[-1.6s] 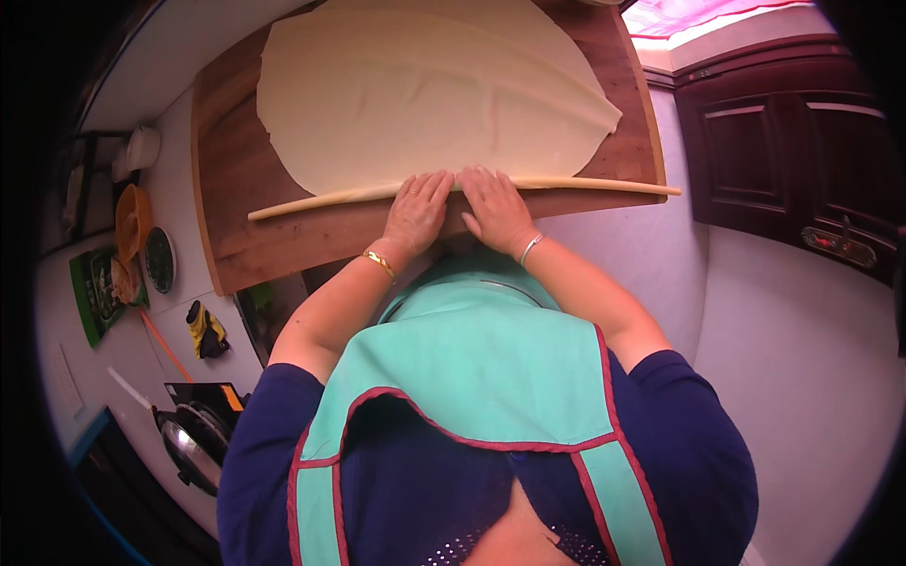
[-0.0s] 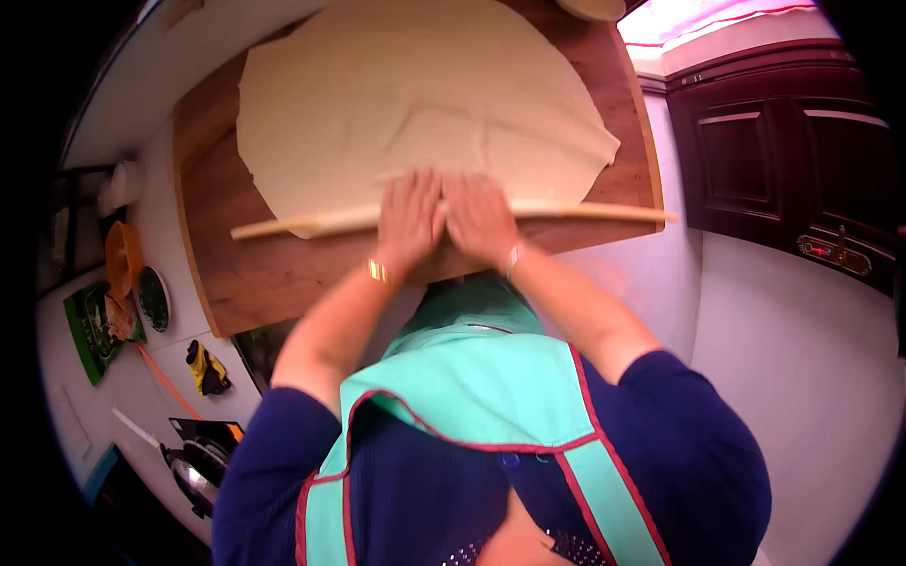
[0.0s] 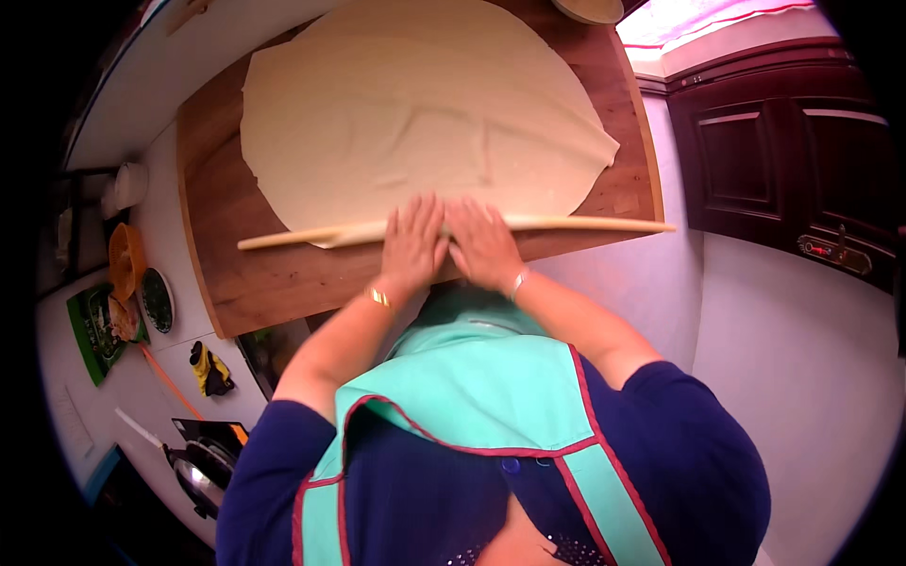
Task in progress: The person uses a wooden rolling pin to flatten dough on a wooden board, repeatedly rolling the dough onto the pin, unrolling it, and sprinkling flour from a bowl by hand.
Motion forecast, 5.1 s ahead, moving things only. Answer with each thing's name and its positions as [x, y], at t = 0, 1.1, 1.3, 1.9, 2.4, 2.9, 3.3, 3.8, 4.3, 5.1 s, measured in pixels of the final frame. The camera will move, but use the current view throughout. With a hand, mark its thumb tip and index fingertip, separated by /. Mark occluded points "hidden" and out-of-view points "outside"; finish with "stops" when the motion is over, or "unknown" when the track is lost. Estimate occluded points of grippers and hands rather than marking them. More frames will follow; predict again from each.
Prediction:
long wooden rolling pin: [453, 224] [413, 207] [435, 197] [407, 213] [416, 207] [429, 215] [428, 229] [412, 185] [415, 202] [399, 156]
large sheet of dough: [422, 120] [389, 120] [394, 113] [380, 124] [389, 125] [398, 133] [396, 143] [381, 123] [381, 135] [376, 114]
left hand: [444, 240]/[438, 203] [355, 187]/[334, 155] [379, 211]/[374, 183] [316, 195]/[295, 175] [375, 230]/[370, 207] [376, 235]/[369, 208] [394, 253]/[393, 227] [415, 201]/[404, 175] [403, 200]/[395, 166] [305, 156]/[288, 138]
right hand: [451, 248]/[448, 211] [441, 220]/[431, 198] [473, 211]/[466, 186] [416, 226]/[406, 199] [452, 212]/[446, 179] [456, 226]/[449, 200] [455, 248]/[446, 210] [419, 107]/[424, 75] [404, 105]/[405, 73] [398, 153]/[403, 118]

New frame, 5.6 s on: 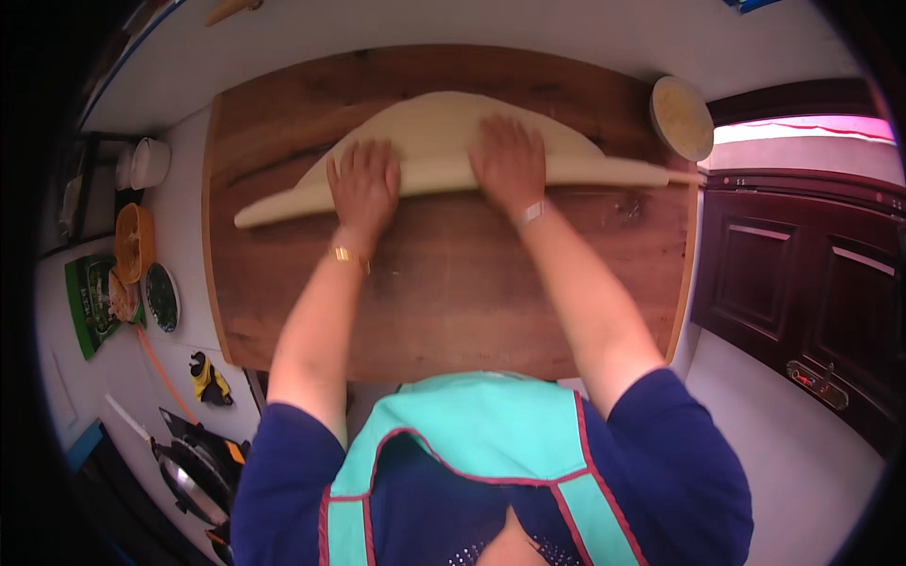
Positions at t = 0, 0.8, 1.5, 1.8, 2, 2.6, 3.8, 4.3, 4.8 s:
long wooden rolling pin: [460, 171] [451, 317] [460, 240] [470, 179] [477, 141] [466, 209] [479, 174] [478, 130] [450, 335]
large sheet of dough: [450, 147] [440, 302] [446, 238] [459, 178] [466, 140] [457, 194] [467, 171] [470, 124] [439, 325]
left hand: [391, 164]/[384, 141] [337, 280]/[332, 278] [405, 236]/[397, 217] [372, 167]/[366, 166] [384, 121]/[378, 123] [350, 177]/[347, 183] [351, 148]/[349, 146] [326, 106]/[325, 113] [311, 296]/[310, 300]
right hand: [475, 148]/[484, 122] [539, 320]/[549, 316] [490, 249]/[501, 228] [548, 188]/[550, 188] [550, 134]/[554, 143] [561, 206]/[562, 216] [560, 180]/[565, 177] [603, 142]/[603, 143] [560, 332]/[558, 335]

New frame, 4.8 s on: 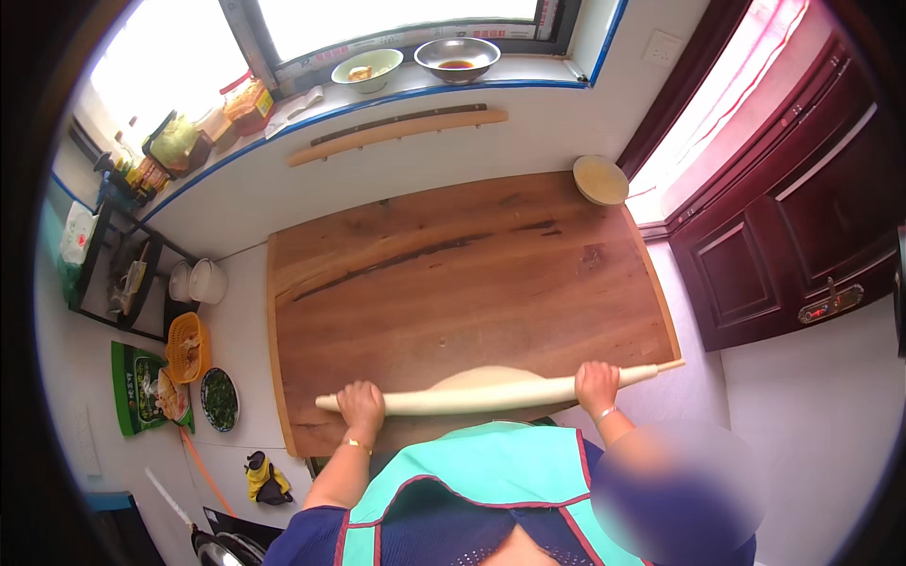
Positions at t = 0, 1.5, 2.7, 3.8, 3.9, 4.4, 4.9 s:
long wooden rolling pin: [495, 396] [481, 236] [495, 307] [467, 379] [463, 391] [509, 293] [492, 315]
large sheet of dough: [484, 391] [474, 251] [480, 285] [488, 296] [485, 302] [483, 293] [500, 283]
left hand: [372, 387]/[371, 392] [396, 230]/[393, 232] [411, 320]/[410, 293] [450, 356]/[458, 332] [428, 378]/[438, 356] [452, 285]/[460, 276] [446, 282]/[453, 277]
right hand: [582, 370]/[582, 375] [543, 221]/[544, 228] [536, 312]/[533, 287] [522, 420]/[524, 390] [526, 430]/[523, 406] [579, 321]/[571, 302] [549, 355]/[546, 332]

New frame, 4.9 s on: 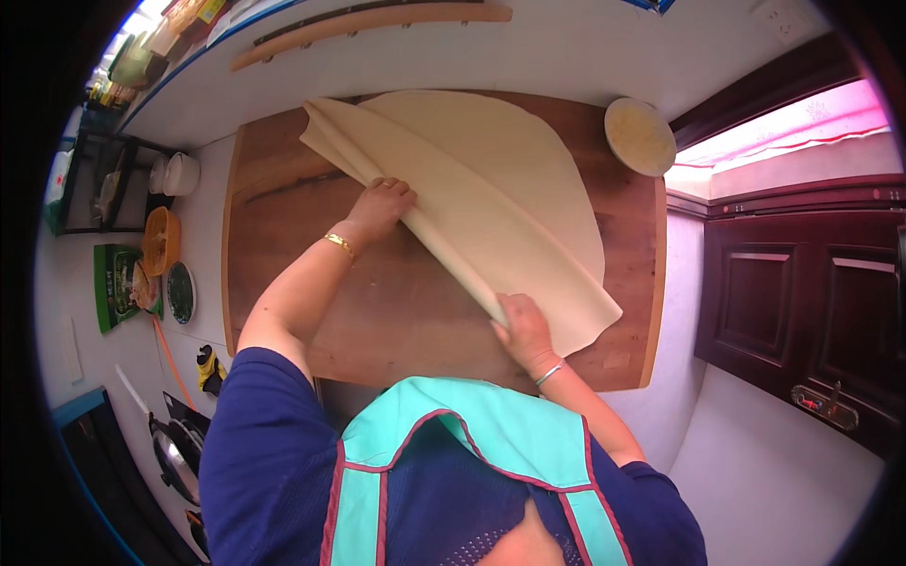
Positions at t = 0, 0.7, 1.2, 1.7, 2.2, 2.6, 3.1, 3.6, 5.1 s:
long wooden rolling pin: [446, 255] [359, 330] [379, 347] [460, 320] [472, 339] [472, 339] [472, 339] [472, 339] [446, 325]
large sheet of dough: [478, 212] [437, 236] stops
left hand: [399, 207]/[409, 202] [354, 323]/[349, 290] [337, 335]/[331, 323] [419, 347]/[421, 338] [555, 235]/[560, 227] [597, 144]/[583, 131] [613, 149]/[609, 137] [426, 298]/[426, 287] [384, 323]/[380, 308]
right hand: [496, 323]/[499, 297] [401, 392]/[390, 369] [428, 383]/[416, 370] [535, 345]/[531, 333] [634, 202]/[634, 195] [627, 140]/[631, 121] [626, 133]/[623, 128] [547, 257]/[542, 258] [446, 320]/[436, 309]

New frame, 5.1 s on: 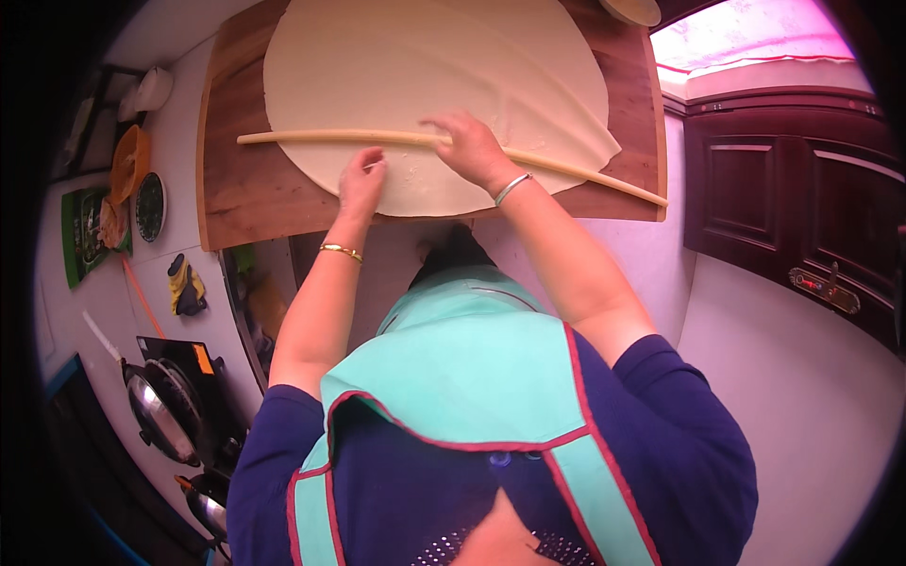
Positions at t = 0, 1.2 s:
left hand: [385, 163]/[379, 151] [409, 157]/[406, 151]
right hand: [460, 139]/[449, 128] [480, 179]/[482, 174]

